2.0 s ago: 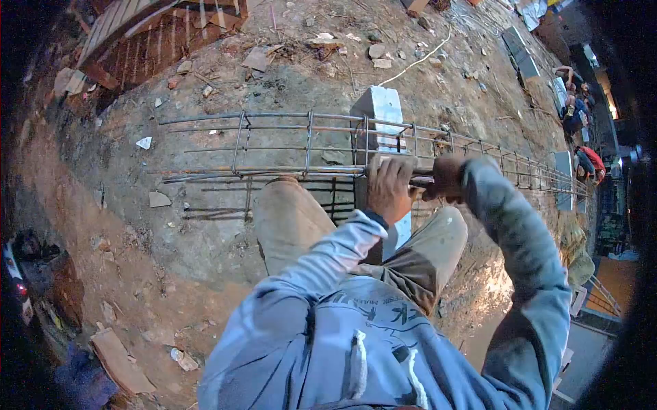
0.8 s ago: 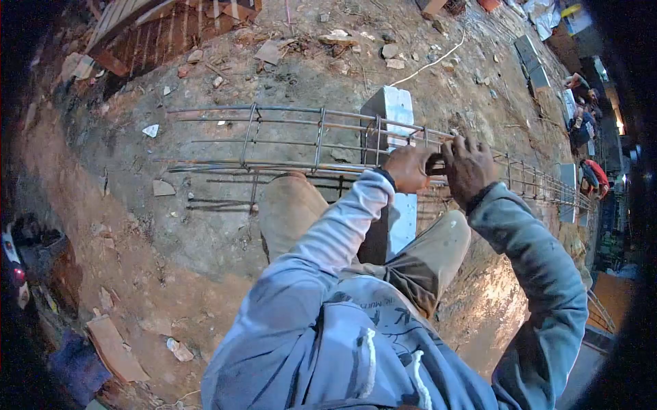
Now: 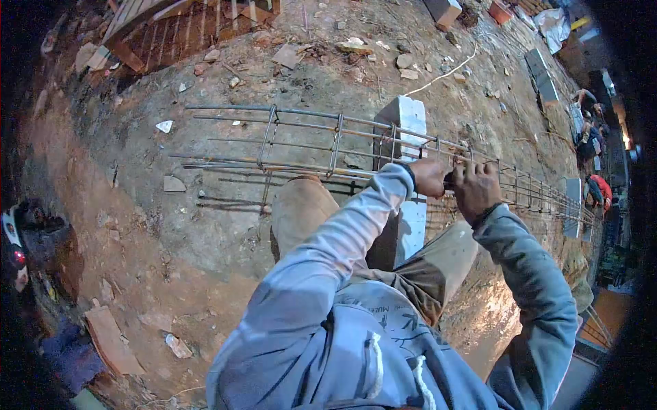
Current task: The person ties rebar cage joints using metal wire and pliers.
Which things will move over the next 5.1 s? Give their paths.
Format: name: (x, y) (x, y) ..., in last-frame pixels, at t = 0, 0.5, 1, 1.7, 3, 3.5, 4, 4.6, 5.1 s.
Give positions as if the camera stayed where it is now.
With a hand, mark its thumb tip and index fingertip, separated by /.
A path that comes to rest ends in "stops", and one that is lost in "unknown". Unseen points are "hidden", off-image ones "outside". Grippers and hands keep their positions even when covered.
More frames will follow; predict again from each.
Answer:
long-handled metal pliers: (450, 179) (449, 187) (455, 200) (444, 215) (424, 163) stops
thin metal tie wire: hidden hidden hidden hidden hidden (355, 221) (343, 178) (328, 183) (324, 181)
left hand: (442, 193)/(446, 183) (443, 194)/(441, 176) (450, 211)/(450, 186) (428, 207)/(439, 199) (330, 182)/(335, 191) (341, 169)/(329, 167) (353, 145)/(344, 142) (322, 177)/(323, 178) (315, 166)/(318, 173)
right hand: (458, 177)/(461, 170) (459, 205)/(467, 200) (452, 213)/(464, 216) (439, 230)/(445, 221) (425, 180)/(435, 175) (353, 210)/(346, 208) (340, 178)/(333, 174) (335, 186)/(337, 178) (336, 184)/(335, 181)

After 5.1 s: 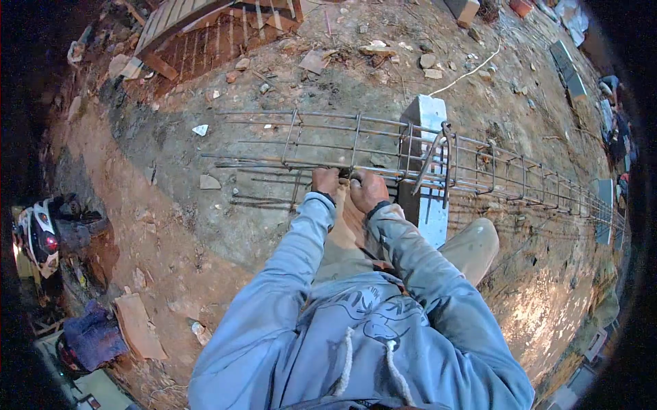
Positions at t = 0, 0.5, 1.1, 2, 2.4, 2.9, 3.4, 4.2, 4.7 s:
long-handled metal pliers: (438, 159) (438, 159) (438, 159) (438, 159) (442, 149) (363, 213) (366, 210) (392, 155) (401, 133)
thin metal tie wire: (345, 178) (348, 178) (350, 182) (353, 189) (346, 198) (344, 186) (347, 182) hidden hidden
left hand: (338, 165)/(341, 172) (342, 154)/(350, 162) (347, 165)/(352, 174) (347, 168)/(353, 179) (353, 171)/(345, 178) (346, 180)/(342, 185) (345, 183)/(341, 182) (390, 165)/(381, 156) (401, 178)/(376, 145)
right hand: (353, 181)/(354, 178) (360, 184)/(360, 177) (336, 203)/(342, 199) (397, 184)/(404, 185) (432, 153)/(450, 146) (358, 226)/(356, 223) (363, 217)/(360, 219) (399, 147)/(407, 137) (420, 132)/(422, 126)

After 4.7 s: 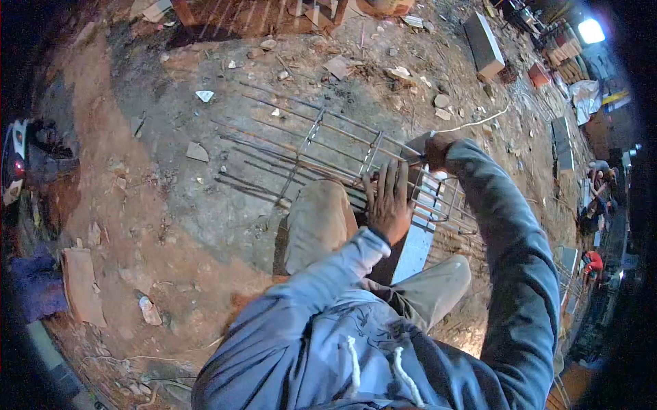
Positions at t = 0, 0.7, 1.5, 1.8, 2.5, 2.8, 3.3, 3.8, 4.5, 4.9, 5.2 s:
long-handled metal pliers: (416, 161) (423, 191) (424, 185) (426, 180) (422, 186) (425, 187) (426, 187) (419, 208) (389, 239) (404, 240) (419, 251)
left hand: (413, 203)/(404, 166) (418, 202)/(417, 178) (419, 194)/(416, 175) (418, 186)/(416, 176) (419, 203)/(423, 185) (425, 192)/(424, 169) (427, 203)/(429, 173) (412, 213)/(423, 184) (404, 207)/(402, 214) (389, 210)/(383, 227) (379, 199)/(379, 216)
right hand: (433, 166)/(436, 160) (422, 215)/(436, 213) (426, 205)/(445, 203) (442, 179)/(447, 172) (430, 176)/(438, 169) (430, 210)/(439, 206) (428, 215)/(437, 207) (415, 224)/(426, 228) (385, 252)/(392, 239) (412, 247)/(400, 240) (413, 260)/(426, 258)

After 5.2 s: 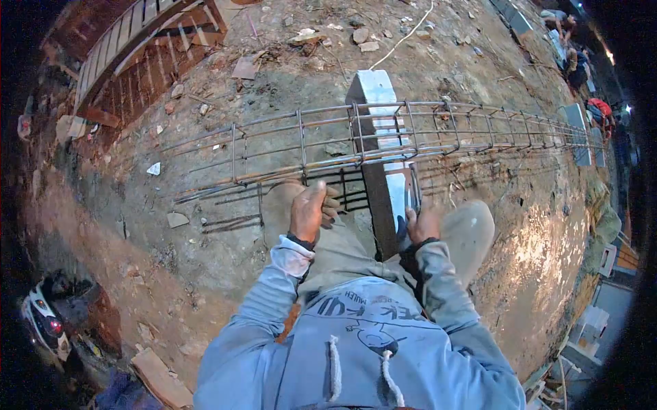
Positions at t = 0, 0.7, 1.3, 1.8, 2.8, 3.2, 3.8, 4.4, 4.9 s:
long-handled metal pliers: (413, 195) (412, 206) (404, 198) (398, 202) stops
thin metal tie wire: hidden hidden hidden hidden (251, 174) (247, 165) (232, 154) (242, 150) (236, 150)
left hand: (321, 181)/(336, 194) (383, 181)/(369, 172) (227, 186)/(232, 182) (223, 155)/(222, 155) (234, 149)/(232, 153) (239, 147)/(243, 149) (234, 137)/(239, 147) (244, 126)/(239, 143) (240, 137)/(236, 147)
right hand: (406, 211)/(420, 201) (437, 187)/(427, 192) (417, 179)/(408, 183) (297, 222)/(298, 217) (262, 170)/(272, 176) (251, 165)/(251, 168) (240, 160)/(246, 163) (252, 161)/(261, 163) (246, 156)/(256, 161)

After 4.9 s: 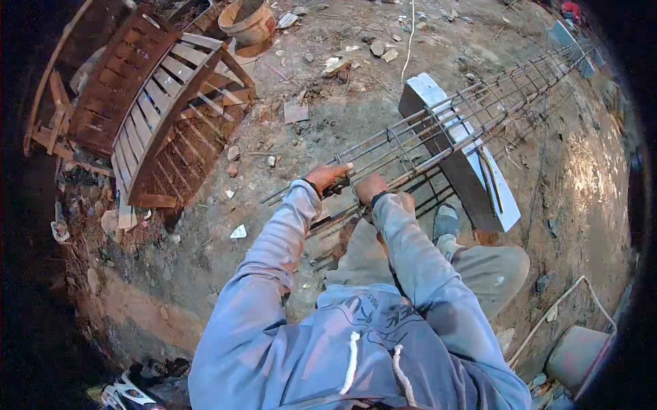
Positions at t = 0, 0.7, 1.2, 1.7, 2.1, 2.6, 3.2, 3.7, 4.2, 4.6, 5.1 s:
long-handled metal pliers: (489, 176) (489, 176) (489, 176) (489, 176) (489, 176) (489, 176) (489, 176) (489, 176) (491, 180) (359, 118) (350, 141)
thin metal tie wire: (346, 181) (346, 182) (347, 182) (349, 183) (349, 180) (341, 177) (347, 167) (349, 166) (351, 166) (353, 165) (343, 171)
left hand: (351, 168)/(347, 179) (343, 186)/(339, 182) (345, 173)/(344, 179) (346, 176)/(344, 177) (340, 171)/(339, 170) (347, 185)/(341, 172) (343, 172)/(337, 165) (344, 169)/(341, 166) (339, 182)/(329, 172) (332, 173)/(340, 176) (336, 173)/(342, 179)
right hand: (356, 184)/(363, 186) (354, 180)/(359, 180) (354, 183)/(356, 183) (352, 182)/(358, 183) (354, 182)/(358, 183) (338, 174)/(351, 173) (352, 156)/(352, 152) (477, 159)/(494, 144) (490, 191)/(490, 195) (397, 146)/(368, 112) (357, 139)/(354, 127)

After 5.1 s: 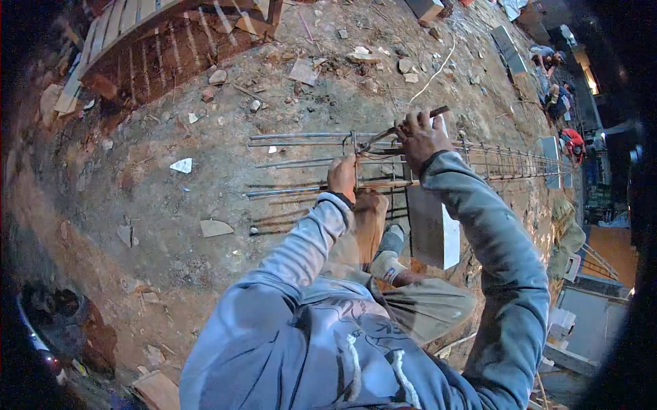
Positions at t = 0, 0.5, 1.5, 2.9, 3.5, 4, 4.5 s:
long-handled metal pliers: (396, 136) (394, 146) (404, 171) (409, 152) (400, 157) (405, 168) (403, 189)
left hand: (352, 155)/(355, 163) (346, 156)/(349, 163) (394, 174)/(396, 158) (406, 169)/(398, 142) (396, 168)/(400, 154) (409, 176)/(415, 154) (382, 178)/(382, 175)
right hand: (405, 138)/(403, 126) (406, 148)/(407, 140) (420, 174)/(425, 167) (422, 158)/(425, 157) (414, 153)/(422, 144) (415, 171)/(417, 168) (405, 223)/(404, 221)

